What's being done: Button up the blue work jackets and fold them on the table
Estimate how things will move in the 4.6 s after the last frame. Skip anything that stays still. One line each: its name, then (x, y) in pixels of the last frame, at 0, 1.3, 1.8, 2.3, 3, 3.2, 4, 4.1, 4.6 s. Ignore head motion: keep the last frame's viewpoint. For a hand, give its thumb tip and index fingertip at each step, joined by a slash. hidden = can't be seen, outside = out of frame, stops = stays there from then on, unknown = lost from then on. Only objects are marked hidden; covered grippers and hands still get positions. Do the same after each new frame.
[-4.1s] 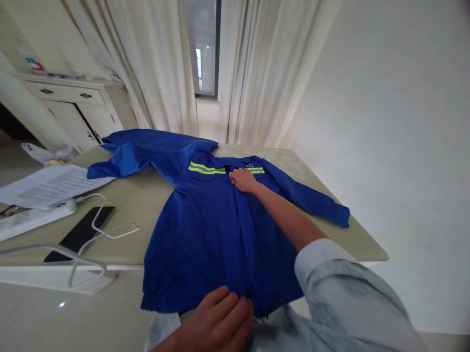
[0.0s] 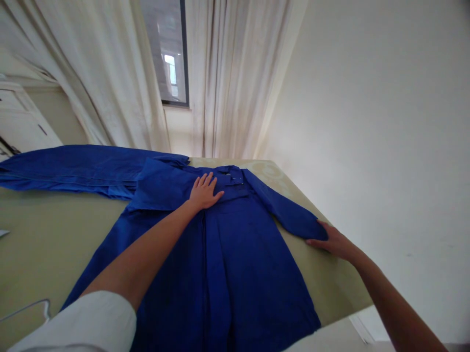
blue work jacket with reflective stripes: (209, 230) (198, 229) (193, 244) (200, 282) (196, 282) (167, 315) (181, 215) (183, 215) (200, 219)
left hand: (225, 193)/(218, 180) (152, 180)/(145, 177) (152, 197)/(140, 186) outside/(160, 298) outside outside (144, 196)/(145, 189) (140, 186)/(144, 180) (166, 197)/(154, 192)
right hand: (307, 236)/(311, 218) (218, 195)/(223, 185) (234, 228)/(235, 208) (289, 332)/(256, 310) (343, 308)/(315, 279) (333, 263)/(324, 249) (239, 195)/(245, 185) (241, 196)/(248, 185) (263, 192)/(266, 188)

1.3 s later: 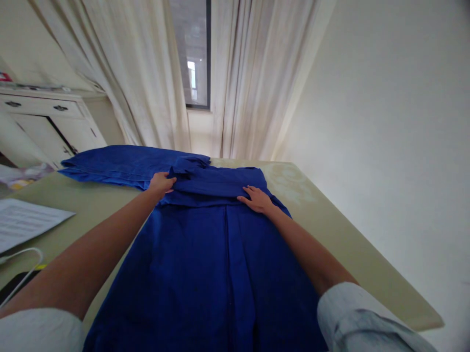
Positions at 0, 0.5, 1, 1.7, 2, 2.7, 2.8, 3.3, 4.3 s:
blue work jacket with reflective stripes: (224, 227) (223, 240) (237, 274) (232, 274) (221, 295) (212, 212) (213, 212) (232, 217) (273, 202)
left hand: (180, 179)/(174, 176) (180, 194)/(170, 183) (187, 336)/(188, 286) outside outside (174, 192)/(175, 187) (170, 184)/(174, 178) (192, 195)/(182, 190) (187, 192)/(177, 173)
right hand: (239, 196)/(243, 187) (255, 229)/(255, 210) (313, 345)/(279, 314) (381, 330)/(347, 292) (370, 278)/(358, 261) (259, 198)/(265, 187) (261, 198)/(268, 188) (284, 196)/(287, 192) (257, 229)/(259, 205)

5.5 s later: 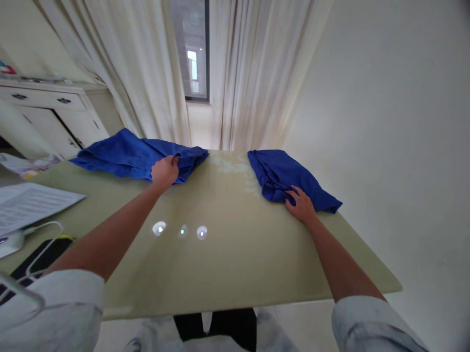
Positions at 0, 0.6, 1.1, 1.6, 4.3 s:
blue work jacket with reflective stripes: (138, 158) (158, 209) (171, 226) (226, 243) (219, 197)
left hand: (178, 160)/(178, 164) (178, 207)/(165, 191) (173, 227)/(173, 208) (195, 227)/(192, 206) (205, 107)/(196, 105)
right hand: (287, 198)/(285, 191) (240, 201)/(241, 189) (199, 197)/(207, 189) (264, 208)/(264, 200) (282, 254)/(274, 235)

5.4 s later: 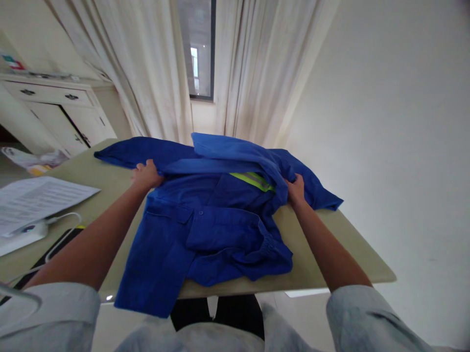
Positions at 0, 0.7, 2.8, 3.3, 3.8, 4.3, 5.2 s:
blue work jacket with reflective stripes: (214, 205) (223, 210) (221, 207) (228, 210) (229, 219) (230, 236) (228, 225)
right hand: (285, 174)/(294, 170) (303, 162)/(298, 154) (250, 207)/(255, 192) (303, 228)/(292, 221) (321, 257)/(323, 231) (346, 336)/(326, 277) (231, 185)/(238, 176)

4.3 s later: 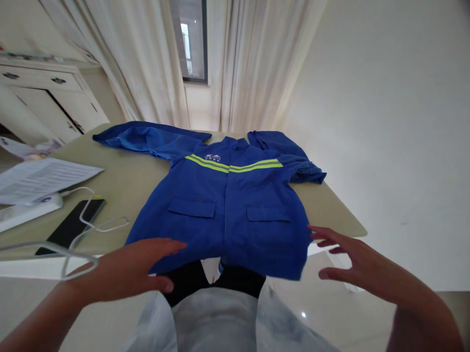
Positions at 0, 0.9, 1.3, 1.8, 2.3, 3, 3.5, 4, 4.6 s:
blue work jacket with reflective stripes: (226, 200) (225, 199) (223, 187) stops
left hand: (168, 276)/(185, 245) (221, 165)/(217, 157) (220, 156)/(216, 149) (222, 155)/(218, 152) (230, 147)/(234, 144) (229, 156)/(232, 156) stops
right hand: (317, 262)/(306, 226) (228, 163)/(234, 155) (226, 151)/(232, 147) (227, 149)/(231, 151) (233, 145)/(235, 142) (230, 145)/(236, 143) (230, 156)/(232, 155) (235, 155)/(235, 154) (232, 157)/(232, 157)

